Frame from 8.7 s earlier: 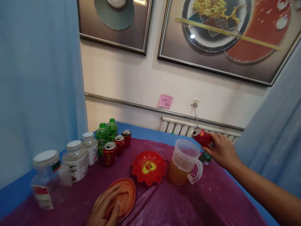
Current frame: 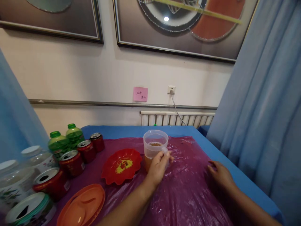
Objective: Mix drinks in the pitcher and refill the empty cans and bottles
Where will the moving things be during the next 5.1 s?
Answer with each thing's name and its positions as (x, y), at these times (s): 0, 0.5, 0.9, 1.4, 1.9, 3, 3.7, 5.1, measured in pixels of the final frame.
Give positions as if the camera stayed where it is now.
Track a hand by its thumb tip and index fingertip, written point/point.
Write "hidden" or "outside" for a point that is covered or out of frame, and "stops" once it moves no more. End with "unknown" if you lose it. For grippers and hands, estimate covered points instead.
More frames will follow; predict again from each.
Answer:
clear plastic pitcher: (155, 149) (154, 149) (152, 139) (144, 146) (147, 142) (138, 152) (142, 153) (161, 149)
purple plastic table cover: (162, 190) (162, 190) (162, 190) (159, 175) (160, 170) (152, 176) (159, 176) (172, 170)
left hand: (169, 151)/(172, 155) (153, 141)/(151, 154) (145, 136)/(145, 151) (138, 141)/(137, 156) (140, 140)/(138, 157) (131, 148)/(132, 164) (136, 150)/(135, 165) (157, 147)/(153, 160)
right hand: (208, 168)/(206, 165) (196, 143)/(198, 141) unknown

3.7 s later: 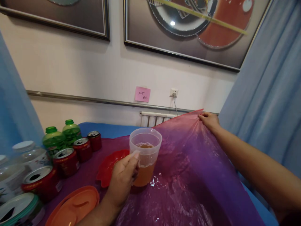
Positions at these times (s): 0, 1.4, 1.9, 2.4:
clear plastic pitcher: (145, 157) (161, 157) stops
purple plastic table cover: (165, 185) (162, 190) (159, 193) (155, 199)
left hand: (139, 153)/(136, 170) (161, 151)/(155, 165) (160, 152)/(154, 167) (160, 151)/(155, 168)
right hand: (198, 115)/(198, 119) (198, 153)/(200, 152) (200, 152)/(201, 155) (215, 167)/(217, 172)

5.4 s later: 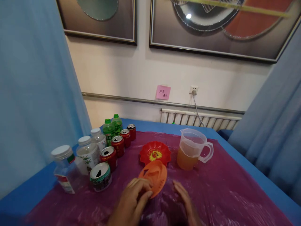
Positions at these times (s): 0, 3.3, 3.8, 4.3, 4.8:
orange pitcher lid: (153, 178) (194, 136) stops
right hand: (168, 221)/(175, 188) (196, 148)/(188, 133) (186, 186)/(180, 191) (182, 173)/(178, 182) (193, 129)/(176, 142)

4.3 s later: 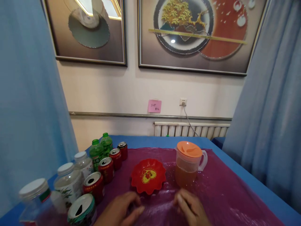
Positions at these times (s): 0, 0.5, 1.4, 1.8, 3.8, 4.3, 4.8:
green drink can: (82, 212) (82, 212) (82, 212) (82, 212) (128, 189) (153, 171) (160, 177)
right hand: (178, 197)/(175, 209) (183, 145)/(169, 160) (175, 142)/(166, 158) (194, 150)/(181, 168) (171, 191)/(175, 200) (158, 186)/(161, 170) (159, 187)/(162, 169)

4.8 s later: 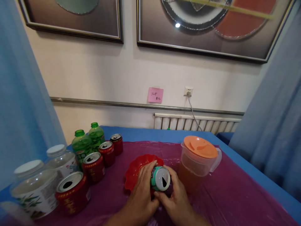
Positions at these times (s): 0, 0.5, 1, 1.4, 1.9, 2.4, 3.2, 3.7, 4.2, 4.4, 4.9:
clear plastic pitcher: (196, 166) (196, 166) (196, 166) (196, 166) (189, 158) (181, 154) (187, 169) (185, 173) (186, 174) (186, 175) (185, 177)
orange pitcher lid: (200, 147) (200, 147) (200, 147) (200, 147) (188, 139) (178, 136) (174, 152) (172, 155) (171, 156) stops
green drink can: (160, 179) (158, 178) (149, 166) (146, 164) (144, 164) (146, 168) (149, 173) (149, 174) stops
left hand: (152, 196)/(155, 164) (158, 192)/(158, 166) (154, 174)/(146, 156) (152, 169)/(143, 154) (151, 168)/(140, 153) (150, 173)/(143, 158) (155, 185)/(150, 161) (155, 188)/(153, 165) (156, 188)/(153, 165) (155, 188)/(152, 165) (156, 191)/(154, 167)
right hand: (158, 192)/(163, 169) (164, 186)/(165, 166) (200, 186)/(197, 170) (218, 155)/(214, 155) (209, 136)/(211, 148) (198, 131)/(199, 142) (192, 138)/(198, 147) (190, 140)/(197, 149) (189, 141)/(196, 150) stops

